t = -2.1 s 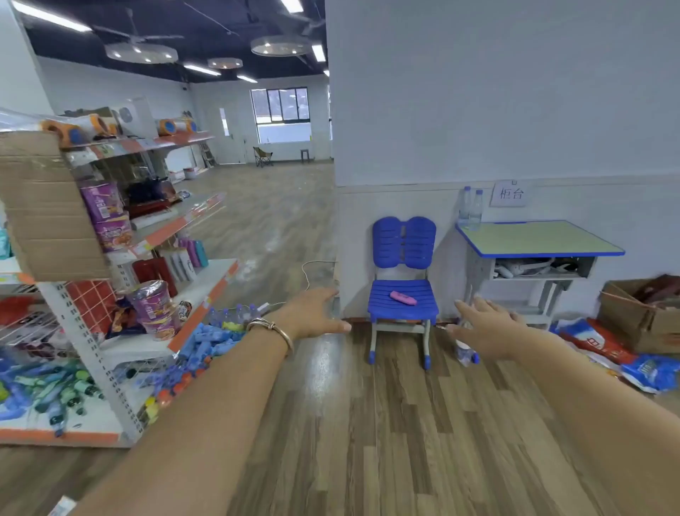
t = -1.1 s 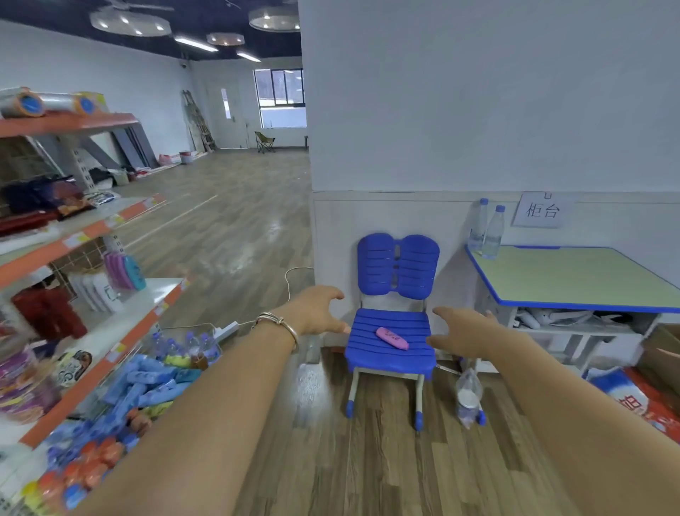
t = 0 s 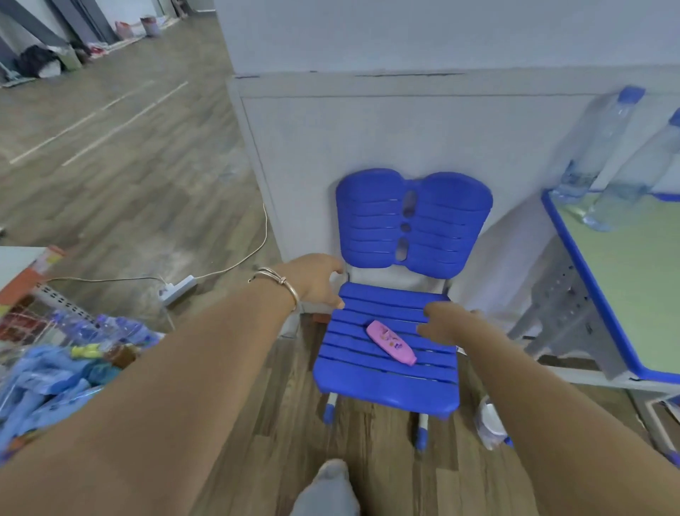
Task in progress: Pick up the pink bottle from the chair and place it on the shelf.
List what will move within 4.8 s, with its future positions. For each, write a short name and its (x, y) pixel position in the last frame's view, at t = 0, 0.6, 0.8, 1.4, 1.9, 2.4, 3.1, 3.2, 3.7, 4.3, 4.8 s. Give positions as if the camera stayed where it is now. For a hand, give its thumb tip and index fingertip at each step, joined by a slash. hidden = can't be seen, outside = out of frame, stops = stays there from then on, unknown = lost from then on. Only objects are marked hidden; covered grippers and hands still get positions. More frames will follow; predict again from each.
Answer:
pink bottle: (391, 343) (388, 340) (386, 339) (360, 288) (195, 166) outside outside outside outside outside outside
left hand: (344, 300)/(343, 267) (352, 294)/(351, 273) (351, 302)/(350, 280) (317, 253)/(321, 231) (103, 180)/(96, 146) outside outside outside outside outside outside
right hand: (420, 325)/(426, 318) (389, 340)/(398, 331) (389, 356)/(403, 335) (384, 283)/(380, 275) (213, 117)/(177, 117) outside outside outside outside outside outside

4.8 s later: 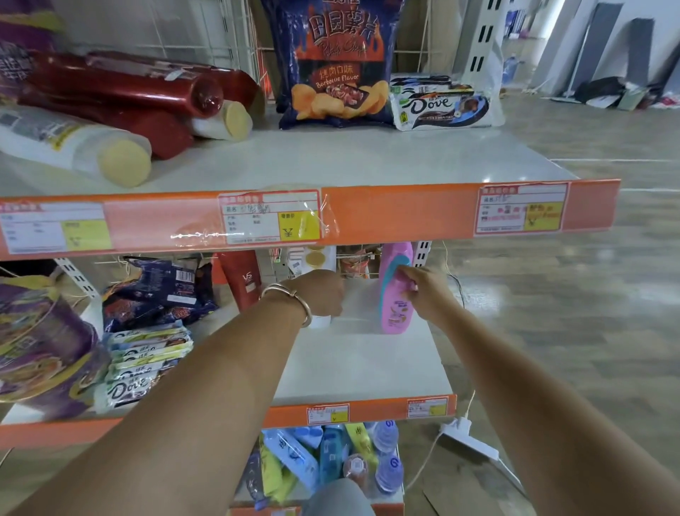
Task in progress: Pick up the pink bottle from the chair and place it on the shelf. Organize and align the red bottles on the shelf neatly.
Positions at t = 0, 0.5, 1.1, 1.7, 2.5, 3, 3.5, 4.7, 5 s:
red shampoo bottle: (125, 85) (125, 85) (125, 85) (122, 85) (76, 19) (67, 17) (59, 18) outside outside
red shampoo bottle: (181, 72) (181, 72) (181, 72) (181, 72) (199, 90) (201, 88) outside outside (35, 177)
left hand: (340, 304)/(336, 297) (302, 326)/(295, 313) outside/(24, 249) outside/(10, 12) outside outside outside outside unknown
right hand: (411, 290)/(397, 275) (400, 313)/(394, 265) (96, 250)/(113, 268) (160, 125)/(176, 88) (170, 40)/(204, 33) (167, 94)/(224, 93) outside outside unknown

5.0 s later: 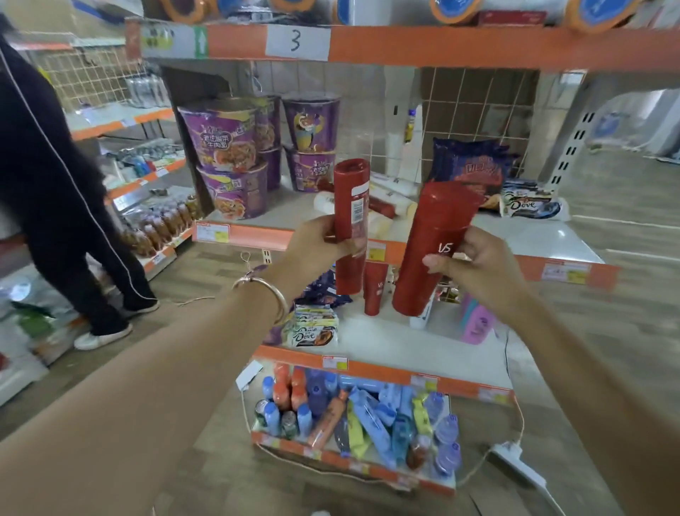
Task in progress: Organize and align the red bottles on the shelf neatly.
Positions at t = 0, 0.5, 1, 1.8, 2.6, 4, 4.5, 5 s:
red shampoo bottle: (351, 227) (344, 300) (341, 328) (348, 328) (353, 326) (377, 324) (377, 318) (379, 314)
red shampoo bottle: (433, 249) (402, 324) (380, 316) (377, 299) (378, 300) (368, 312) stops
left hand: (367, 241)/(359, 225) (352, 312)/(352, 293) (348, 327)/(347, 315) (352, 328)/(352, 315) (357, 324)/(357, 314) (378, 329)/(372, 318) (381, 327)/(378, 315) (379, 326)/(368, 305)
right hand: (422, 261)/(429, 241) (398, 332)/(403, 320) (377, 320)/(381, 301) (372, 301)/(378, 283) (382, 306)/(388, 292) (381, 307)/(379, 311) (375, 320)/(379, 307) (365, 322)/(388, 288)

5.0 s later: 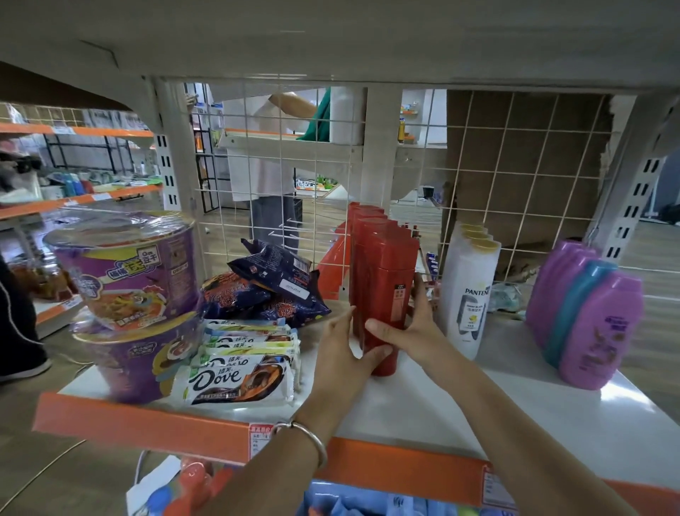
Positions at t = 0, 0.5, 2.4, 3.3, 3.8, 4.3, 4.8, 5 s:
red shampoo bottle: (388, 305) (374, 297) (368, 298) stops
left hand: (388, 346)/(362, 303) (374, 348)/(363, 306) outside outside outside outside outside unknown
right hand: (356, 329)/(398, 271) (341, 322)/(376, 278) outside outside outside outside outside unknown

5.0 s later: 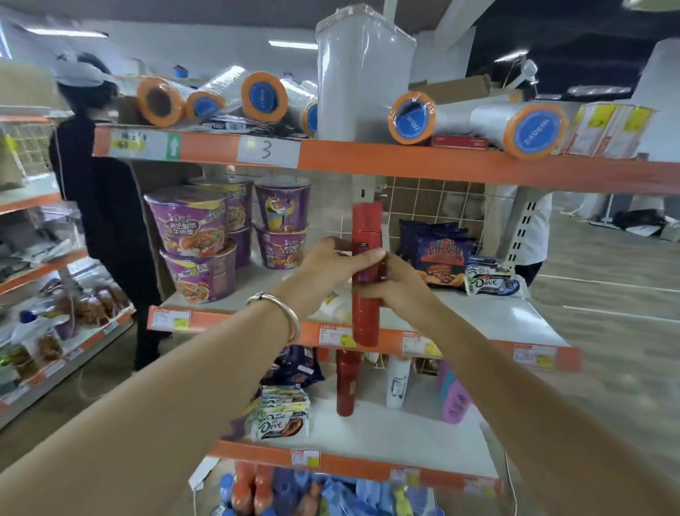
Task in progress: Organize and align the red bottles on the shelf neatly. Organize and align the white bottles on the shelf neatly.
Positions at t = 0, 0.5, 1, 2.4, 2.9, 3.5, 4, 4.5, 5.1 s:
red shampoo bottle: (367, 275) (367, 346) (350, 411) (344, 405) (344, 398) stops
white bottle with gold cap: (334, 306) (334, 306) (334, 306) (334, 306) (334, 306) (334, 306) (327, 302) (328, 305) (311, 304)
left hand: (385, 249)/(365, 253) (385, 330)/(363, 315) (318, 410)/(318, 389) (324, 439)/(324, 427) (328, 434)/(328, 424) (297, 308)/(309, 305) (321, 306)/(340, 292) (325, 316)/(341, 294) (315, 313)/(322, 299)
right hand: (351, 291)/(356, 264) (352, 354)/(362, 333) (352, 423)/(352, 404) (342, 410)/(350, 390) unknown

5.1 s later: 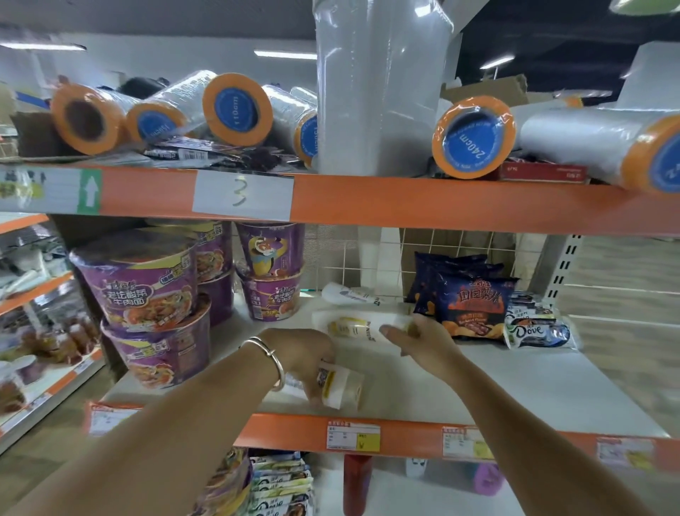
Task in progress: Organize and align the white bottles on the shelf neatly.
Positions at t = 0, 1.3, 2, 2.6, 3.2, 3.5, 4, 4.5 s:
white bottle with gold cap: (313, 382) (389, 425) outside outside (385, 508) (385, 508) (406, 513) (415, 489)
white bottle with gold cap: (363, 328) outside outside outside (423, 490) (422, 489) (426, 514) (426, 514)
left hand: (320, 398)/(327, 371) (415, 438)/(396, 412) outside outside outside/(391, 504) outside/(392, 505) outside outside/(422, 493)
right hand: (379, 330)/(400, 337) (489, 439)/(506, 446) (437, 498)/(442, 490) (422, 478)/(422, 470) (420, 455)/(426, 437) (417, 452)/(426, 431) outside outside/(417, 500)

